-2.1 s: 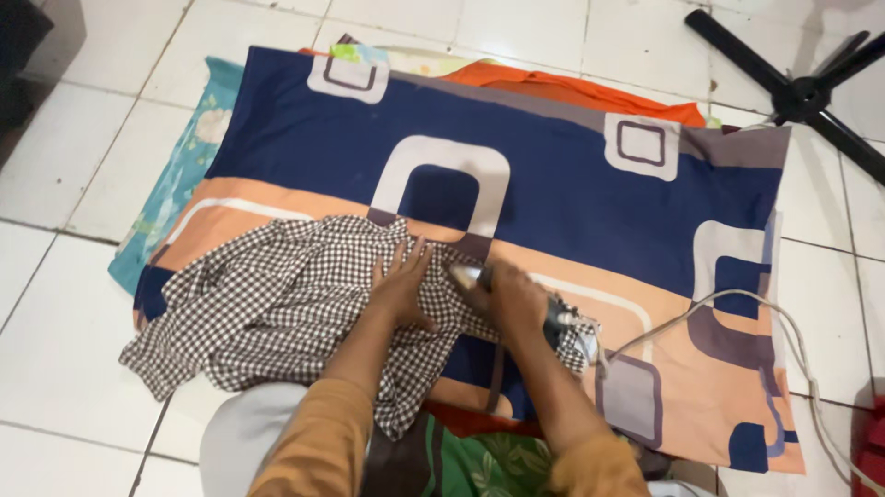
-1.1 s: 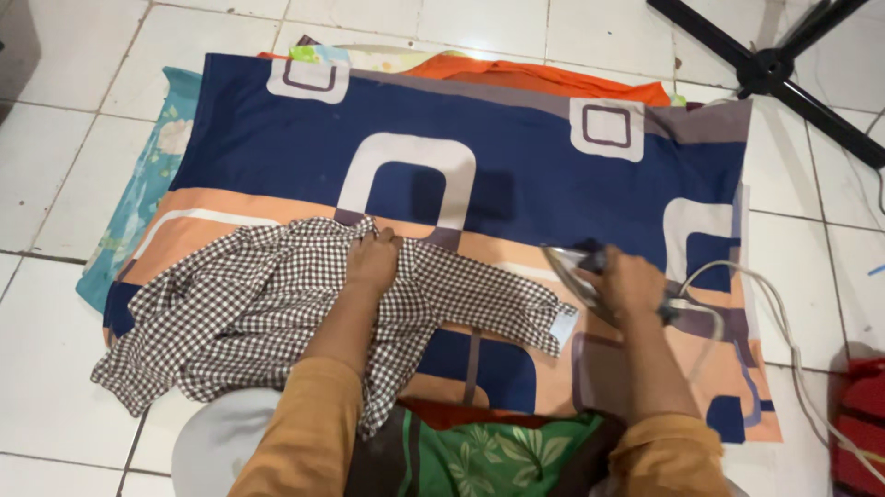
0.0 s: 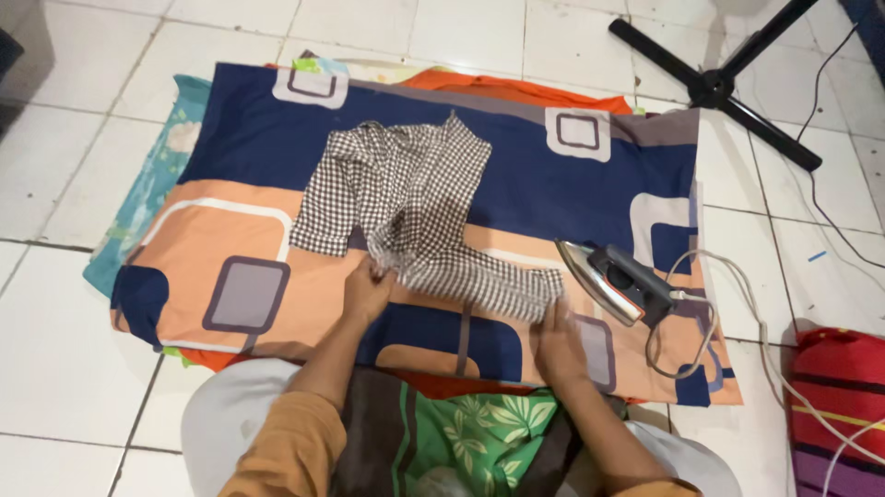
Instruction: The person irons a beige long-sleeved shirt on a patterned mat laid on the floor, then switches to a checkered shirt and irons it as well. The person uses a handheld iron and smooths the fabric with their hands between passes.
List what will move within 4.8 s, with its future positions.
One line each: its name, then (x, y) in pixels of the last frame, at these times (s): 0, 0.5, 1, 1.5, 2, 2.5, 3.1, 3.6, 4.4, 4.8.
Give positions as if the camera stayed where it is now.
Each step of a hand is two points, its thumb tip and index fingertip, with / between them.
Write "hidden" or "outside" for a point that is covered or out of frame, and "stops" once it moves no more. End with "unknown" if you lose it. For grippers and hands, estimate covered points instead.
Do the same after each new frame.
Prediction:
brown and white checkered shirt: (408, 207) (400, 201) (401, 209) (403, 202) (397, 207) (396, 205) (394, 216) (403, 200) (476, 181) (484, 113)
dark corded clothes iron: (619, 283) (619, 283) (603, 274) (514, 279) (511, 276) (469, 289) (572, 277) (625, 304) stops
left hand: (393, 270)/(381, 261) (381, 283)/(373, 280) (400, 286)/(380, 290) (389, 281)/(385, 288) (386, 289)/(383, 292) (380, 286)/(379, 290) (383, 287)/(376, 294) (413, 213)/(418, 209) outside (332, 111)/(327, 107)
right hand: (550, 322)/(557, 289) (538, 284)/(544, 273) (576, 258)/(610, 257) (483, 264)/(510, 259) (480, 261)/(508, 255) (438, 288)/(461, 278) (543, 268)/(575, 264) (498, 266)/(493, 269) (680, 80)/(727, 57) (636, 152)/(633, 166)

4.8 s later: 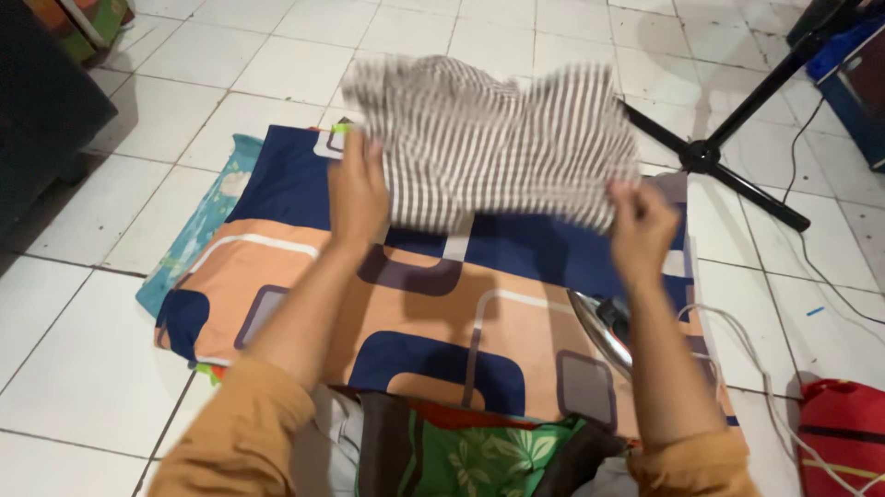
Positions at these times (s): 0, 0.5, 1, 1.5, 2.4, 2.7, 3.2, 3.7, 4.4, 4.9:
brown and white checkered shirt: (491, 149) (481, 258) (482, 267) (474, 265) (475, 268) (478, 273) (476, 262) (476, 260) (475, 279) (473, 276)
dark corded clothes iron: (615, 334) (615, 334) (626, 315) (617, 311) (622, 317) (619, 313) (457, 288) (469, 295) (497, 335) (531, 326)
left hand: (374, 146)/(369, 143) (400, 338)/(408, 308) (389, 268)/(386, 257) (383, 268)/(387, 258) (401, 322)/(399, 295) (399, 323)/(383, 318) (388, 310)/(378, 316) (385, 310)/(379, 312) (390, 300)/(379, 299) (389, 296)/(377, 293)
right hand: (618, 188)/(617, 200) (540, 343)/(540, 334) (599, 294)/(611, 288) (532, 324)/(539, 315) (586, 299)/(605, 279) (594, 291)/(625, 294) (428, 280)/(446, 272) (445, 287)/(464, 279) (468, 331)/(489, 318) (508, 315)/(525, 309)

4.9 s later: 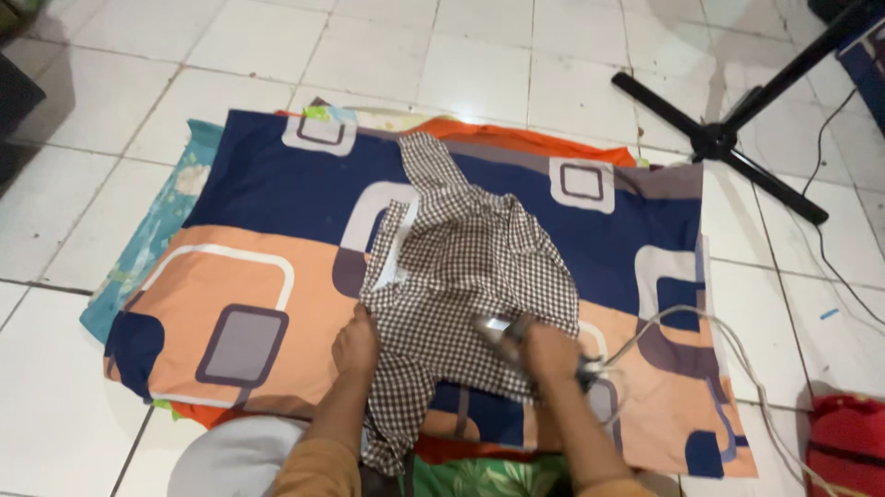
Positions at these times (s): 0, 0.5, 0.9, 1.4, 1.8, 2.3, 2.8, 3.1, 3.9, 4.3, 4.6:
brown and white checkered shirt: (467, 290) (469, 289) (470, 298) (469, 306) (460, 306) (467, 304) (464, 308) (459, 312) (468, 317) (467, 316) (458, 316)
dark corded clothes iron: (532, 348) (635, 369) (634, 371) (666, 373) (666, 372) (666, 372) (666, 372) (666, 372) (666, 372) (663, 372) (577, 285)
left hand: (372, 317)/(359, 311) (372, 323)/(374, 303) (361, 334)/(365, 332) (383, 302)/(379, 304) (380, 241)/(376, 235) (348, 269)/(361, 262) (388, 235)/(380, 227) (396, 249)/(381, 247) (411, 299)/(417, 294) (368, 280)/(351, 281) (375, 273)/(350, 241)
right hand: (508, 342)/(526, 334) (597, 346)/(607, 323) (543, 406)/(522, 373) (644, 323)/(664, 325) (518, 249)/(527, 242) (582, 277)/(590, 269) (562, 250)/(576, 253) (538, 248)/(551, 239) (558, 330)/(550, 317) (631, 333)/(670, 348) (539, 270)/(574, 269)

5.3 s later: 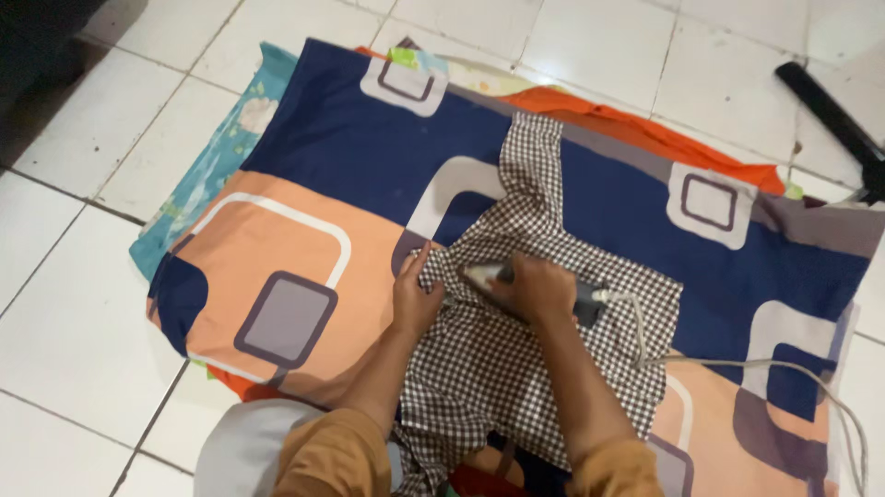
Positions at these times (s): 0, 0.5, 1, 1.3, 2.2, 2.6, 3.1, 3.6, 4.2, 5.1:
brown and white checkered shirt: (526, 338) (533, 342) (530, 326) (524, 327) (549, 331) (558, 303) (561, 307) (545, 299) (534, 301) (550, 325)
dark corded clothes iron: (532, 290) (604, 316) (591, 290) (603, 280) (770, 452) (770, 452) (767, 448) (618, 419) (483, 353) outside
left hand: (438, 285)/(425, 244) (437, 289)/(419, 242) (432, 278)/(416, 232) (431, 276)/(416, 230) (419, 383)/(427, 379) (520, 316)/(525, 307) (432, 338)/(434, 322) (423, 330)/(416, 325) (412, 315)/(401, 310) (448, 322)/(447, 316)
right hand: (489, 283)/(517, 276) (564, 306)/(596, 301) (550, 275)/(579, 270) (566, 261)/(587, 259) (631, 447)/(627, 439) (630, 390)/(653, 374) (749, 401)/(791, 416) (573, 395)/(609, 386) (442, 334)/(470, 332) (504, 350)/(492, 359)

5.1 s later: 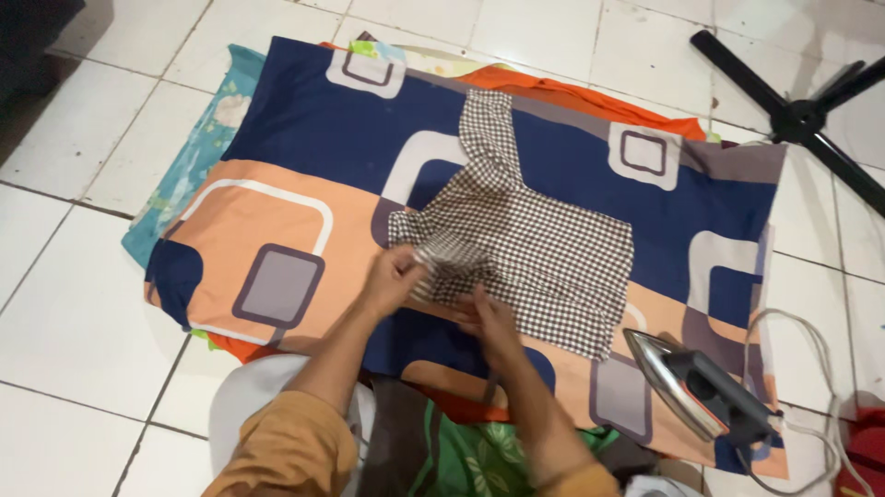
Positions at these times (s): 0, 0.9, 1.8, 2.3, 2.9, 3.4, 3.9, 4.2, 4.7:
brown and white checkered shirt: (514, 260) (508, 250) (510, 246) (499, 290) (496, 288) (488, 310) (484, 308) (484, 312) (490, 312)
left hand: (425, 266)/(423, 263) (431, 263)/(420, 249) (432, 283)/(473, 267) (440, 256)/(446, 249) (440, 196)/(440, 195) (433, 233)/(431, 221) (409, 266)/(404, 273) (473, 314)/(472, 266) (415, 266)/(404, 265)
right hand: (477, 286)/(468, 300) (560, 301)/(574, 314) (574, 337)/(549, 299) (577, 330)/(569, 315) (607, 270)/(613, 256) (582, 343)/(567, 307) (575, 333)/(574, 299) (507, 310)/(529, 273) (665, 343)/(708, 354)

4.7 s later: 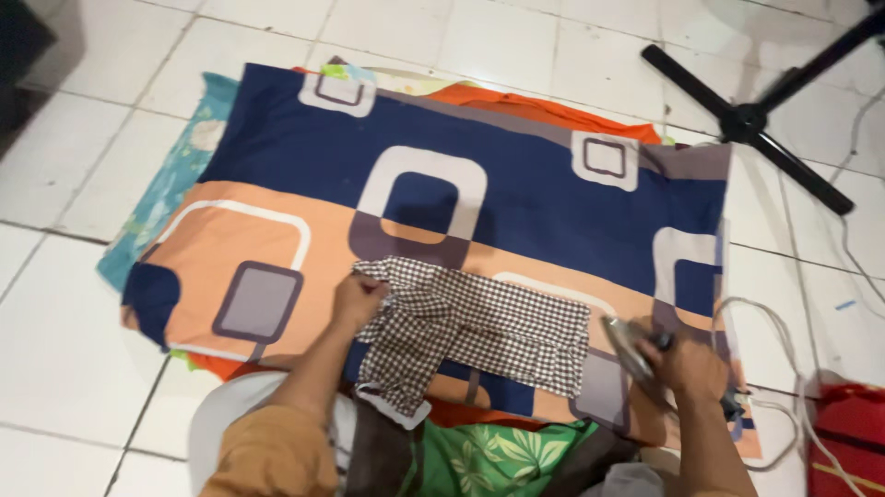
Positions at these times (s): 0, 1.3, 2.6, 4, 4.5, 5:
brown and white checkered shirt: (463, 327) (458, 319) (460, 322) (459, 324) (415, 303) (405, 311)
dark corded clothes iron: (668, 366) (589, 313) (662, 359) stops
left hand: (385, 289)/(375, 288) (377, 287)/(371, 294) (398, 269)/(402, 268) (506, 347)/(497, 315) (450, 298)/(471, 292) (371, 269)/(398, 281)
right hand: (629, 338)/(670, 345) (550, 312)/(584, 302) (440, 413)/(435, 389) (550, 351)/(591, 368) (437, 326)/(451, 300) (425, 313)/(445, 276)

